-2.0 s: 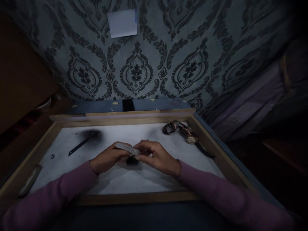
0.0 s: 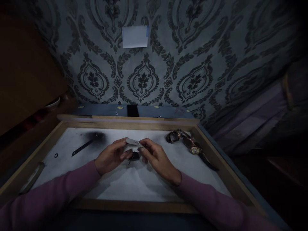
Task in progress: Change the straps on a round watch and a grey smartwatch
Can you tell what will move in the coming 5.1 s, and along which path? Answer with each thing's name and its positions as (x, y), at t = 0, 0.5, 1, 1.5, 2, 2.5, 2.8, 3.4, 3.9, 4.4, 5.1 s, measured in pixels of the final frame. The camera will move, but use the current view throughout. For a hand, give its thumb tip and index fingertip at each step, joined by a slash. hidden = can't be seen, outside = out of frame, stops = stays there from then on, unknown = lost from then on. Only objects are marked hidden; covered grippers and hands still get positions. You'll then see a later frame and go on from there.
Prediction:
grey smartwatch: (134, 153) (135, 156) (136, 150) (137, 150) (130, 144) (128, 147) (128, 146) (134, 146) (134, 142) (134, 146) (138, 152)
right hand: (139, 147)/(137, 148) (142, 149)/(135, 147) (149, 137)/(145, 135) (149, 134)/(146, 137) (153, 146)/(156, 146) (155, 146)/(155, 148) (151, 145)/(153, 147) (141, 145)/(139, 147) (136, 145)/(139, 147) (137, 147)/(137, 147) (143, 150)/(136, 147)

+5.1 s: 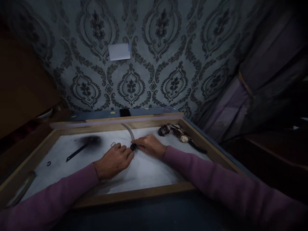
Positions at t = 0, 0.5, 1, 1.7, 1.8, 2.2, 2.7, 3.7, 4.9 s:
grey smartwatch: (133, 147) (134, 150) (134, 154) (132, 156) (133, 156) (132, 157) (132, 155) (131, 157) (134, 156)
thin metal pin tool: hidden hidden hidden hidden hidden hidden (139, 144) (142, 149) (157, 161)
left hand: (127, 155)/(128, 156) (138, 168)/(132, 165) (137, 151)/(134, 161) (134, 167)/(133, 167) (133, 166)/(133, 164) (134, 166)/(137, 153) (133, 167)/(135, 147) (133, 166)/(138, 151) (136, 165)/(149, 159)
right hand: (138, 145)/(131, 144) (137, 145)/(131, 143) (135, 149)/(129, 147) (134, 151)/(127, 149) (135, 151)/(127, 150) (134, 150)/(128, 144) (137, 141)/(134, 136) (142, 142)/(141, 140) (161, 161)/(163, 165)

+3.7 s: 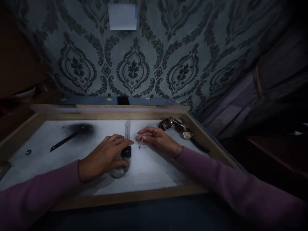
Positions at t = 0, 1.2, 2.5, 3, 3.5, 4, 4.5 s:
thin metal pin tool: (141, 144) (155, 157) (155, 159) stops
left hand: (128, 162)/(135, 145) (131, 160)/(146, 154) (132, 161)/(145, 154) (133, 162)/(145, 155) stops
right hand: (140, 136)/(139, 133) (160, 157)/(161, 162) (160, 160)/(162, 165) (160, 160)/(163, 166) (160, 160)/(162, 167) (159, 159)/(163, 167) (158, 159)/(160, 166)

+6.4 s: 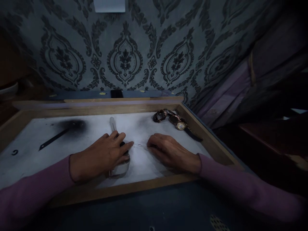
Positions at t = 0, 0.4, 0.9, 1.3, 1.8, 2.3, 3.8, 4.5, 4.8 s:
grey smartwatch: (122, 145) (122, 145) (123, 147) (124, 150) (124, 150) (125, 152) (120, 148) (119, 140) (119, 140)
thin metal pin tool: (144, 146) (141, 145) (139, 144) (139, 144) (138, 141) (132, 142) (130, 142) (130, 137) (131, 136)
left hand: (127, 155)/(134, 145) (127, 156)/(132, 145) (127, 155)/(131, 146) (127, 155)/(128, 145) (127, 155)/(128, 147) (127, 156)/(129, 145) (125, 156)/(121, 148) (122, 146)/(122, 139) (122, 147)/(122, 138)
right hand: (150, 147)/(149, 151) (148, 145)/(147, 149) (146, 144)/(144, 147) (145, 143)/(144, 147) (144, 140)/(143, 144) (132, 140)/(134, 142) (128, 138)/(132, 144) (130, 135)/(132, 140) (131, 134)/(133, 140)

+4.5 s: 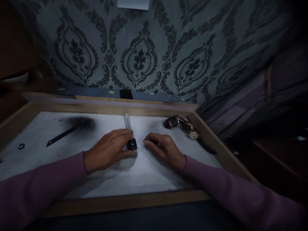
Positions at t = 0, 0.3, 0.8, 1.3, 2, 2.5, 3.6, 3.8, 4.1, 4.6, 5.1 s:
thin metal pin tool: (144, 143) (145, 143) (148, 148) (151, 150) (149, 150) (150, 150) (149, 150) (148, 150) (148, 149) (144, 148) (148, 154)
left hand: (135, 152)/(135, 145) (135, 153)/(135, 143) (138, 154)/(143, 152) (138, 153)/(141, 153) (136, 152)/(142, 152) (135, 152)/(143, 153) (135, 153)/(141, 150) (134, 154)/(139, 152) (133, 153)/(140, 153) (133, 153)/(141, 152) (130, 156)/(141, 156)
right hand: (144, 141)/(146, 147) (146, 140)/(147, 147) (149, 145)/(149, 150) (153, 149)/(154, 152) (152, 150)/(154, 155) (152, 150)/(154, 154) (150, 149)/(154, 155) (150, 149)/(154, 155) (150, 148)/(154, 155) (146, 147)/(148, 152) (150, 152)/(153, 157)

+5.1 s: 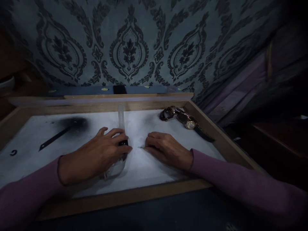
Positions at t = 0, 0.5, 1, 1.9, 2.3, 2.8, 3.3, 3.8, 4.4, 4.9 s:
left hand: (123, 152)/(135, 150) (116, 158)/(137, 152) (116, 157)/(135, 150) (116, 159)/(137, 149) (117, 157)/(135, 150) (115, 161)/(135, 150) (116, 159)/(135, 150) (115, 159)/(135, 151) (115, 161)/(136, 149) (116, 158)/(133, 149)

